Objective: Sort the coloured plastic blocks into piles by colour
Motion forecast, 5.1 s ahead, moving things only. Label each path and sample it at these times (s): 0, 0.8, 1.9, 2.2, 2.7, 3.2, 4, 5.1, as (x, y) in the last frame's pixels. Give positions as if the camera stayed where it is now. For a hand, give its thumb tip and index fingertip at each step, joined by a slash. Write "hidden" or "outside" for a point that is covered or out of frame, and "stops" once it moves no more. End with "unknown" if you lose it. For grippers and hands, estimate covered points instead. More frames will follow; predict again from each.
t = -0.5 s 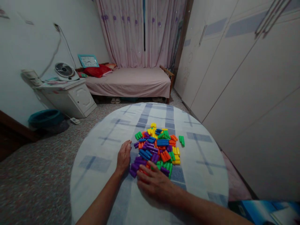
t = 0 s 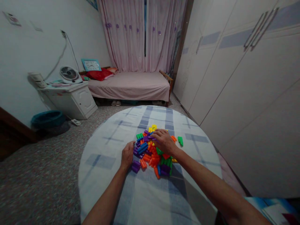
heap of mixed coloured blocks: (153, 151) (153, 147) (151, 146) (147, 146) (148, 146) (149, 143) (148, 143) (146, 142)
left hand: (132, 143)/(136, 142) (134, 143)/(138, 143) (142, 152)/(138, 144) (135, 149)/(133, 143) (143, 176)/(137, 151) (144, 156)/(135, 140) (136, 146)/(132, 137) (155, 170)/(158, 161)
right hand: (153, 141)/(150, 138) (151, 138)/(148, 136) (165, 141)/(166, 137) (157, 141)/(159, 137) (154, 175)/(159, 152) (157, 149)/(161, 138) (163, 133)/(164, 129) (171, 134)/(167, 132)

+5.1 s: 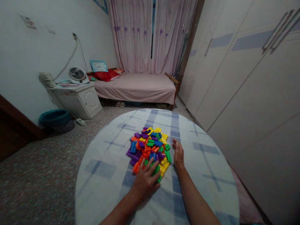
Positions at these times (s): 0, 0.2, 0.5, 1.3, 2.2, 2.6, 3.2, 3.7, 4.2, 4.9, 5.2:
long green block: hidden hidden (168, 155) (169, 157) (193, 152) stops
short green block: hidden hidden (167, 148) (167, 148) (167, 148) (168, 149) (171, 149) (192, 147) (186, 143) stops
green block: hidden hidden hidden (160, 151) (160, 151) (160, 151) (160, 151) (160, 151) (160, 151) (161, 153) (186, 143)
left hand: (158, 184)/(162, 173) (154, 169)/(157, 165) (153, 168)/(154, 160) (133, 154)/(134, 149) stops
right hand: (177, 143)/(173, 140) (173, 143)/(170, 140) (175, 155)/(176, 149) (170, 158)/(167, 156) (191, 153)/(190, 149) (170, 155)/(168, 144) (170, 151)/(169, 145) (190, 147)/(191, 144) (174, 150)/(170, 145) (164, 154)/(162, 151) (188, 144)/(187, 143)

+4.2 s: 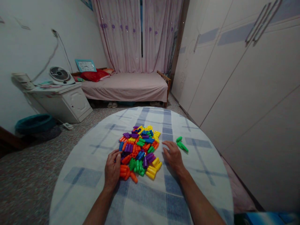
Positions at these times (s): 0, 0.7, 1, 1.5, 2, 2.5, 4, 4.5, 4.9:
green block: (151, 150) (152, 152) (178, 139) (184, 143) (184, 143) (184, 143) (184, 143) hidden hidden
green block: hidden hidden hidden hidden hidden (144, 159) (191, 141) (183, 142) (183, 142)
purple block: (150, 159) (150, 159) (150, 159) (150, 159) (146, 164) (151, 154) stops
left hand: (119, 154)/(122, 152) (119, 155)/(122, 152) (119, 154)/(122, 152) (119, 154)/(122, 152) (119, 154)/(123, 152) (121, 155)/(124, 152) (124, 155)/(127, 153) (111, 155)/(114, 151) (115, 154)/(117, 150)
right hand: (165, 148)/(162, 143) (156, 153)/(153, 150) (180, 140)/(179, 139) (187, 143)/(186, 142) (142, 173)/(142, 160) (153, 155)/(151, 150) (192, 144)/(191, 139) (177, 143)/(175, 138) (167, 146)/(165, 145)

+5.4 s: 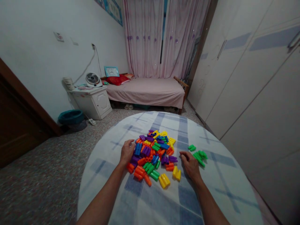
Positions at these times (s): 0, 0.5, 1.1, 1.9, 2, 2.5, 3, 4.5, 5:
purple three-peg block: (143, 138) (143, 137) (127, 139) (124, 143) stops
long purple block: hidden hidden (150, 140) (150, 141) (150, 141) (150, 143) (125, 133) (126, 139) (126, 139)
small purple block: hidden hidden (151, 131) (151, 131) (151, 131) (151, 131) (151, 131) (151, 131) (134, 129)
left hand: (134, 143)/(135, 140) (143, 138)/(142, 134) (126, 138)/(127, 136) (149, 142)/(152, 139) (149, 142)/(152, 139) (151, 143)/(150, 140) (126, 132)/(125, 130) (152, 133)/(152, 132) (134, 132)/(134, 131)

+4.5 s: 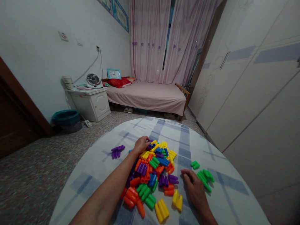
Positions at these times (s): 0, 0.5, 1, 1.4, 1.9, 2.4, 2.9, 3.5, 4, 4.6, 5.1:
small purple block: (150, 141) (131, 137) (126, 140) (123, 143) stops
small purple block: hidden hidden (148, 145) (146, 146) (114, 141) (110, 151) (111, 154) stops
purple ribbed block: (142, 169) (142, 169) (142, 169) (142, 169) (142, 169) (142, 169) (142, 169) (115, 155) (111, 157) stops
left hand: (150, 143)/(150, 142) (130, 141)/(130, 139) (134, 143)/(136, 140) (145, 149)/(147, 148) (114, 142)/(114, 140) (111, 151)/(109, 147) (146, 176)/(144, 163) (124, 159)/(119, 151) (116, 159)/(110, 152) (166, 186)/(168, 184) (160, 174)/(164, 172)

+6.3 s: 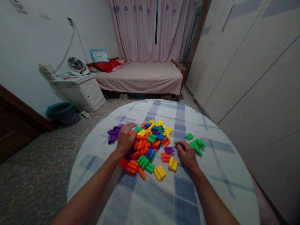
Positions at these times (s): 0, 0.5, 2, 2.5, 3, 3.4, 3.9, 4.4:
purple two-peg block: (169, 150) (171, 148) (109, 136) stops
yellow block: (173, 164) (173, 164) (173, 164) (175, 164) (199, 166) (202, 167) stops
orange two-peg block: (165, 157) (165, 157) (165, 157) (165, 157) (165, 157) (165, 157) (164, 158) (171, 145)
left hand: (135, 130)/(137, 127) (173, 151)/(172, 149) (110, 134)/(110, 132) stops
right hand: (179, 145)/(175, 144) (179, 145)/(175, 144) (174, 165)/(172, 152) (175, 168)/(172, 157) (200, 167)/(199, 158) (181, 166)/(178, 154) (165, 163)/(161, 155) (170, 147)/(169, 143)

